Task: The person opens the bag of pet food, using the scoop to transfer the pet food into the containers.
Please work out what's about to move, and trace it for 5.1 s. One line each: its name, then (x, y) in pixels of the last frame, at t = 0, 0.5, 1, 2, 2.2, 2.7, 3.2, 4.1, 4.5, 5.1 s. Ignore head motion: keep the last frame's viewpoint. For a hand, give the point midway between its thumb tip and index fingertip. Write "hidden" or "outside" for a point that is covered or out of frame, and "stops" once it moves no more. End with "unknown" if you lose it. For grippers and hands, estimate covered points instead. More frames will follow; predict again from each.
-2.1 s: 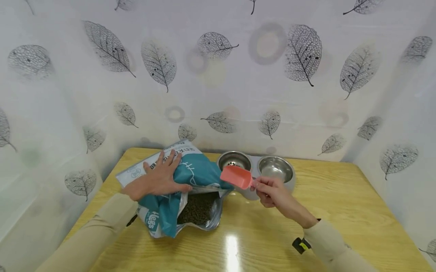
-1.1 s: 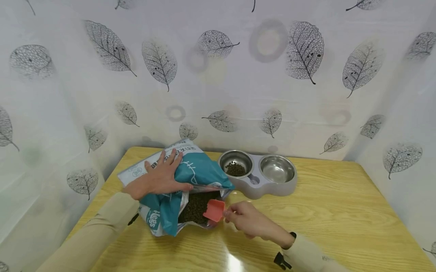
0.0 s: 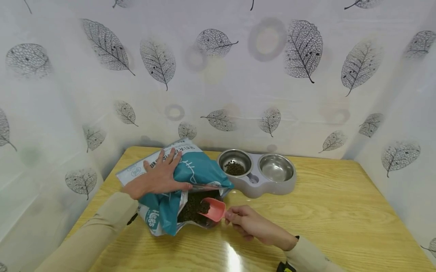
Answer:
pink plastic scoop: (215, 210) (214, 206) (222, 191) (245, 163) (244, 162) (249, 157) (251, 160) (236, 199) (219, 210) (209, 214)
right hand: (225, 221) (228, 217) (238, 205) (251, 173) (252, 172) (255, 168) (257, 171) (253, 209) (234, 217) (217, 219)

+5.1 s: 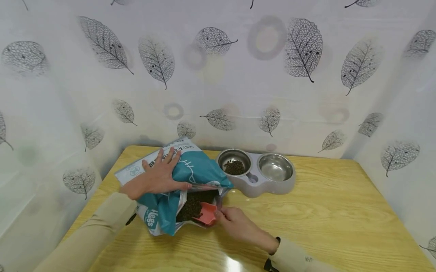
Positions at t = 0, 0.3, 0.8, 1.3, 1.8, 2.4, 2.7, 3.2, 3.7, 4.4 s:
pink plastic scoop: (208, 214) (211, 213) (211, 209) (218, 195) (231, 180) (244, 159) (244, 159) (238, 162) (244, 156) (236, 179)
right hand: (217, 219) (221, 219) (225, 217) (235, 209) (244, 193) (251, 168) (251, 168) (241, 168) (251, 168) (252, 187)

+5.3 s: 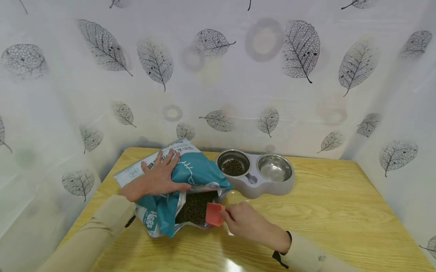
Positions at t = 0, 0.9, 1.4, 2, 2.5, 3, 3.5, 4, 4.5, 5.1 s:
pink plastic scoop: (215, 215) (212, 216) (214, 214) (228, 183) (240, 164) (244, 162) (237, 165) (245, 158) (236, 184) (216, 213)
right hand: (225, 219) (221, 223) (228, 222) (243, 195) (249, 173) (251, 169) (243, 171) (251, 167) (253, 191) (228, 218)

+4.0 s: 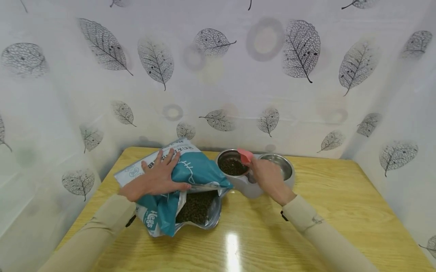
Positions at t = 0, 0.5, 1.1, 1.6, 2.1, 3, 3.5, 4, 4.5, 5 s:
pink plastic scoop: (245, 157) (237, 184) (216, 212) (212, 214) (207, 213) (212, 215) (214, 214) (214, 202) (223, 192) (229, 186)
right hand: (251, 167) (253, 190) (229, 218) (219, 219) (215, 220) (221, 221) (226, 221) (229, 213) (237, 204) (243, 199)

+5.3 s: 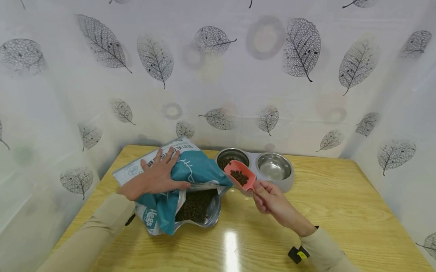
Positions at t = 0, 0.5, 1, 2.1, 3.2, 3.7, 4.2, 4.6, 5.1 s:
pink plastic scoop: (241, 176) (249, 165) (245, 161) (246, 171) (213, 216) (208, 212) (210, 211) (205, 214) (211, 212)
right hand: (254, 190) (258, 175) (251, 168) (256, 181) (223, 220) (217, 218) (221, 220) (213, 220) (221, 220)

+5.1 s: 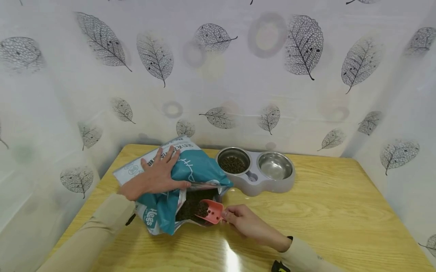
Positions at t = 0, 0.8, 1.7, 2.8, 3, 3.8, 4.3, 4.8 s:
pink plastic scoop: (212, 212) (210, 203) (257, 172) (243, 160) (240, 161) (244, 165) (230, 199) (214, 212)
right hand: (222, 220) (226, 214) (267, 182) (248, 165) (245, 167) (255, 174) (246, 205) (223, 217)

